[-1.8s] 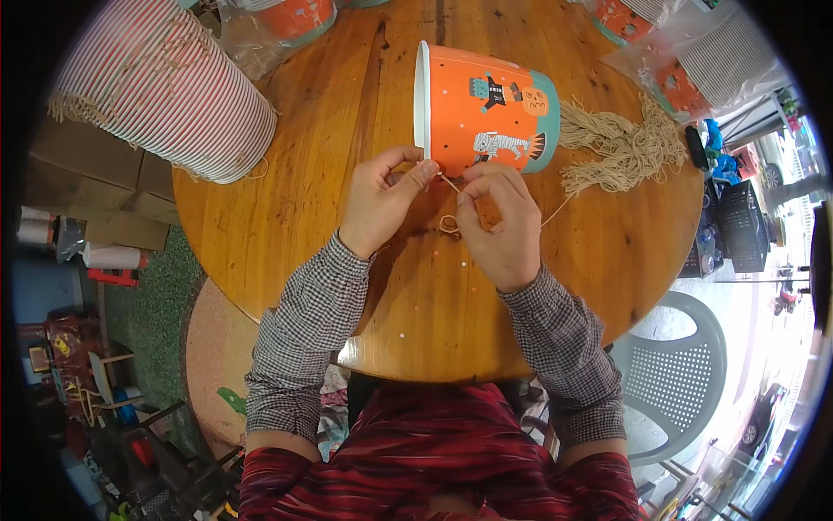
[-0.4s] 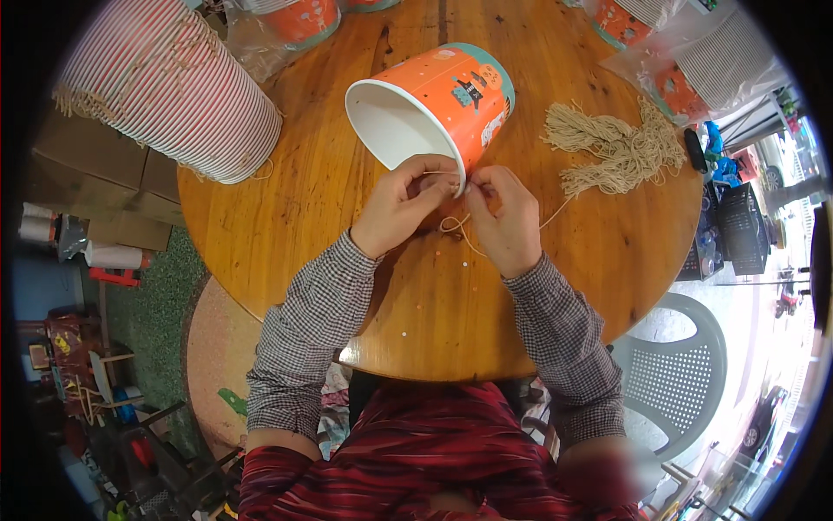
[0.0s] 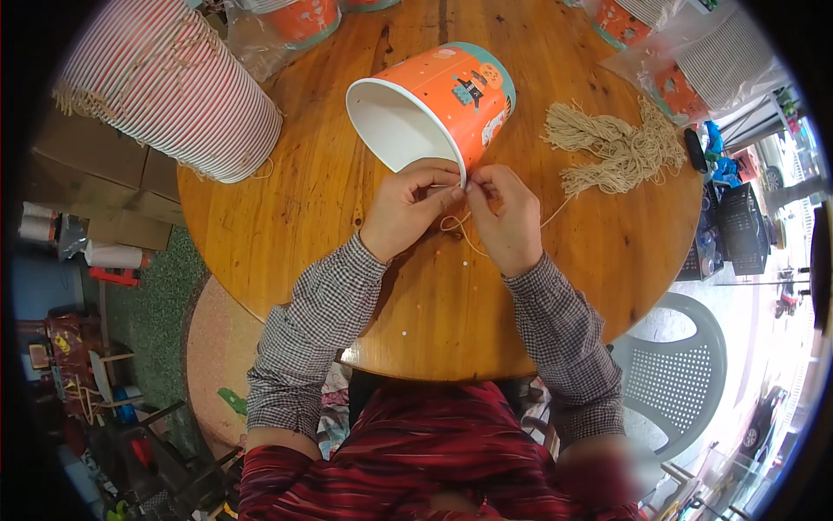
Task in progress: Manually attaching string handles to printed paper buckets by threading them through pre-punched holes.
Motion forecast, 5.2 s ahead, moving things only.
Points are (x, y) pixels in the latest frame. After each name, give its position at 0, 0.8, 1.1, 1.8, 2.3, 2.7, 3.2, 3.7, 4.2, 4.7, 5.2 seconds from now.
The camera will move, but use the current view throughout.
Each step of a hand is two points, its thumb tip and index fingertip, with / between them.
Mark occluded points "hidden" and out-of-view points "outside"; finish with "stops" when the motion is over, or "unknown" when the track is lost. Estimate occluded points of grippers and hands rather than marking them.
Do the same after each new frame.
orange printed paper bucket: (436, 111) (397, 101) (401, 100) (408, 101) (406, 98) (405, 100) (407, 99) (402, 97) (424, 102) (422, 102) (410, 99)
beige twine string: (456, 224) (472, 182) (469, 180) (490, 193) (507, 183) (504, 145) (488, 165) (475, 176) (486, 173) (484, 169) (478, 169)
left hand: (458, 192)/(463, 182) (461, 182)/(462, 174) (459, 182)/(465, 169) (475, 188)/(482, 168) (481, 163)/(474, 166) (472, 159)/(471, 170) (470, 160)/(472, 168) (467, 157)/(468, 168) (480, 177)/(486, 184) (472, 168)/(482, 174) (473, 172)/(476, 166)
right hand: (474, 186)/(479, 179) (475, 188)/(471, 167) (477, 182)/(475, 172) (497, 164)/(492, 176) (553, 154)/(551, 150) (514, 170)/(502, 146) (508, 168)/(500, 166) (486, 196)/(487, 184) (496, 178)/(492, 173) (489, 179)/(492, 170) (493, 183)/(498, 177)

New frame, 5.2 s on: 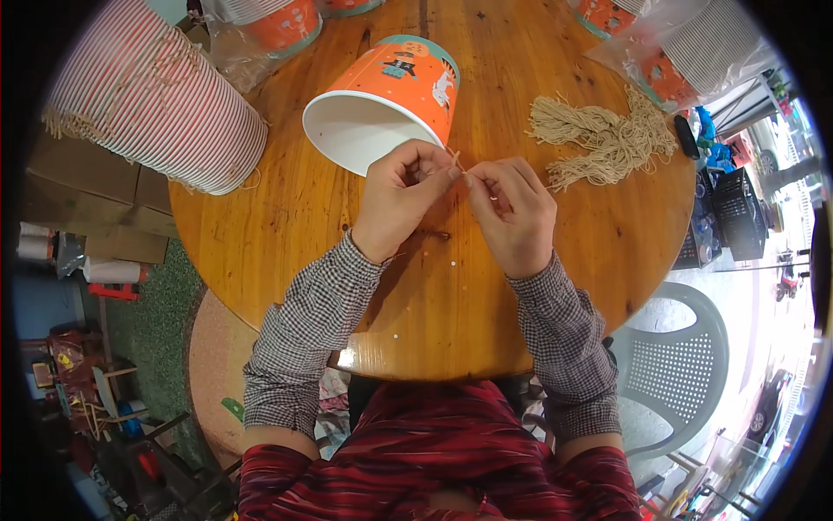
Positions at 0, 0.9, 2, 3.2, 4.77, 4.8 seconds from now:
beige twine string: (459, 168) (460, 178) (464, 175) (469, 172) (411, 263) (415, 263)
left hand: (454, 171)/(457, 165) (448, 170)/(455, 171) (449, 167)/(464, 173) (449, 168)/(449, 164) (416, 175)/(430, 179) (421, 177)/(434, 182)
right hand: (475, 181)/(480, 175) (476, 177)/(476, 175) (471, 180)/(470, 162) (490, 168)/(488, 170) (425, 316)/(428, 311) (425, 324)/(428, 318)

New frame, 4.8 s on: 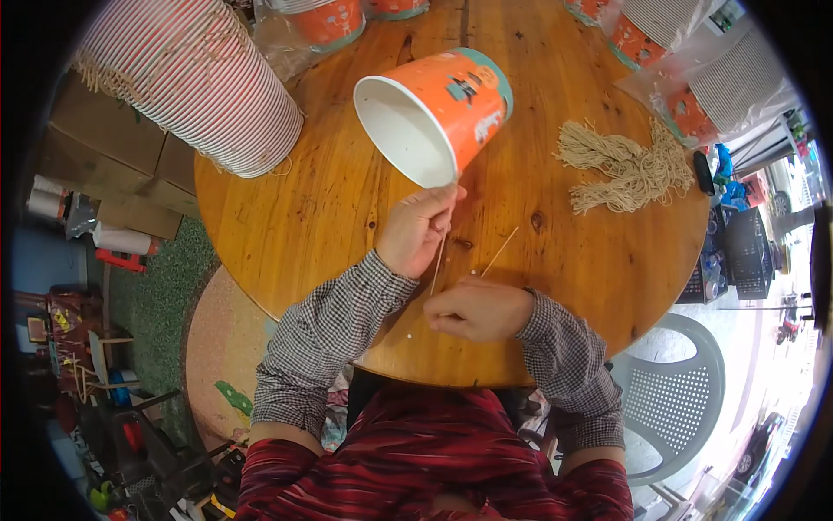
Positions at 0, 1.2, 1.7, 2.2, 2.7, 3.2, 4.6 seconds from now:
orange printed paper bucket: (435, 113) (476, 225) (521, 194) (498, 189) (476, 174) (476, 174) (434, 195)
beige twine string: (437, 267) (497, 200) (564, 141) (553, 151) (565, 172) (544, 241) (510, 184)
left hand: (452, 186)/(464, 192) (403, 126)/(409, 126) (473, 131)/(470, 112) (514, 289)/(549, 262) (512, 289)/(527, 254) (485, 351)/(492, 346) (451, 256)/(474, 230)
right hand: (440, 327)/(444, 322) (615, 254)/(600, 253) (664, 198)/(674, 155) (627, 193)/(616, 149) (578, 264)/(561, 203) (516, 330)/(512, 316) (477, 265)/(480, 263)

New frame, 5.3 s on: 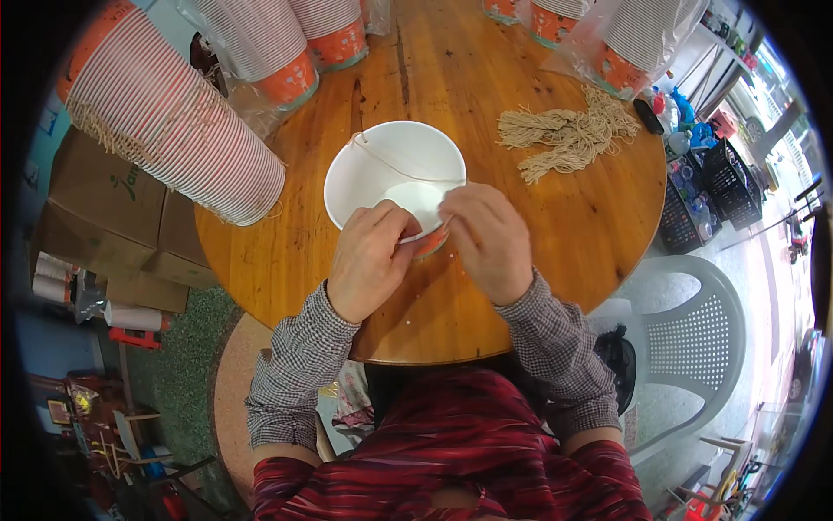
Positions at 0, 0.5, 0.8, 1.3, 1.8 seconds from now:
beige twine string: (436, 181) (412, 185) (419, 184) (433, 176) (435, 171)
left hand: (412, 240)/(412, 230) (414, 211)/(411, 207) (423, 226)/(423, 221) (433, 219)/(431, 210) (438, 219)/(435, 215)
right hand: (461, 212)/(456, 200) (432, 227)/(427, 219) (437, 218)/(435, 212) (447, 217)/(449, 210) (453, 208)/(462, 198)

